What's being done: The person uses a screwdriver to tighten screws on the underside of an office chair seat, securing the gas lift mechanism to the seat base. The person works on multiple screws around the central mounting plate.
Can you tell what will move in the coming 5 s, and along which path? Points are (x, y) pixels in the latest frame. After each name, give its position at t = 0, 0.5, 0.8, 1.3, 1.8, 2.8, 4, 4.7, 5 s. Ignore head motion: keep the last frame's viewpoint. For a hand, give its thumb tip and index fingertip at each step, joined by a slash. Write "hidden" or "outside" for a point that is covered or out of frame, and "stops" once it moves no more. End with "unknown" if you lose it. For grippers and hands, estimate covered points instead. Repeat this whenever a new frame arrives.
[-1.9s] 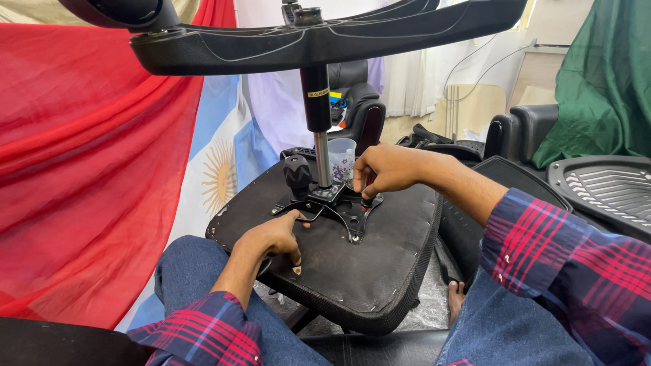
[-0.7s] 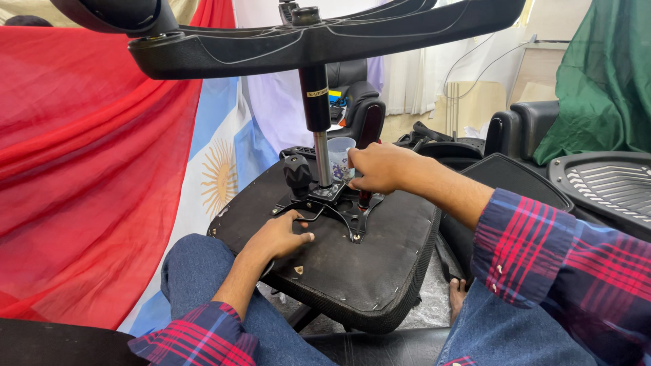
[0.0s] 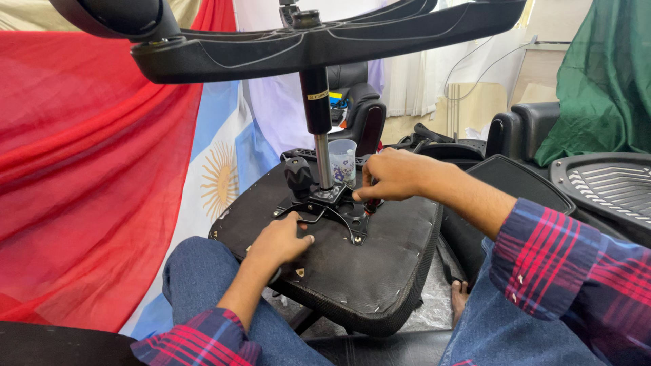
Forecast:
left hand: (311, 240)/(298, 225) (306, 244)/(288, 248) (299, 240)/(280, 246) (298, 236)/(283, 244) (298, 233)/(284, 240) (298, 232)/(285, 239) (298, 232)/(285, 239) (297, 233)/(284, 243) (305, 238)/(290, 247)
right hand: (363, 199)/(373, 190) (370, 194)/(369, 193) (374, 193)/(374, 194) (369, 197)/(369, 194) (350, 190)/(366, 183) (369, 193)/(366, 185) (364, 183)/(371, 170) (368, 196)/(377, 186) (377, 200)/(374, 188)

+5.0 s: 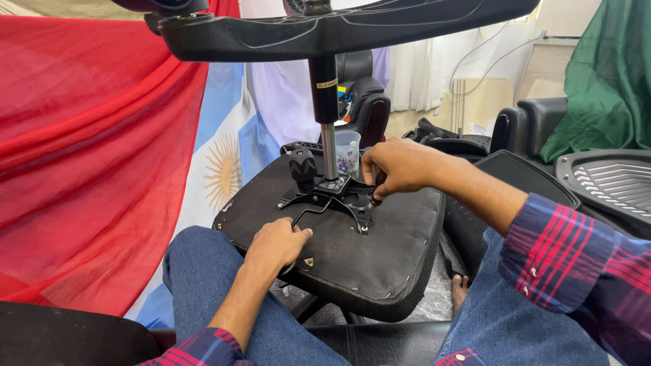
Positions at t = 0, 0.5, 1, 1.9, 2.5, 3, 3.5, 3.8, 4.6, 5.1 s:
red and black screwdriver: (377, 193) (376, 194) (389, 178) (404, 185) (405, 176) (406, 180) (373, 186) (345, 185) (337, 176) (331, 178)
black office chair seat with gas lift and wheeled base: (335, 211) (334, 213) (341, 211) (347, 208) (352, 212) (345, 210) (333, 209) (333, 209) (344, 225) (344, 225)
left hand: (307, 232)/(292, 241) (295, 217)/(290, 238) (323, 228)/(309, 236) (373, 237)/(340, 235) (388, 243)/(371, 241) (353, 245)/(322, 234) (280, 232)/(259, 215) (315, 216)/(314, 195) (335, 213)/(327, 210) (337, 212)/(328, 209)
right hand: (380, 195)/(378, 183) (370, 182)/(380, 180) (386, 185)/(382, 166) (391, 173)/(401, 165) (414, 179)/(402, 174) (407, 178)/(404, 174) (369, 191)/(365, 169) (347, 188)/(345, 168) (324, 179)/(333, 156) (321, 192)/(323, 178)

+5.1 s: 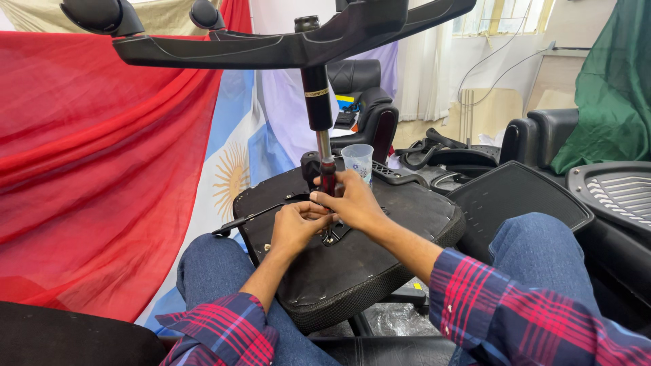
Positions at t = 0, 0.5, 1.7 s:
left hand: (334, 217)/(327, 214) (329, 212)/(327, 208) (329, 230)/(329, 226)

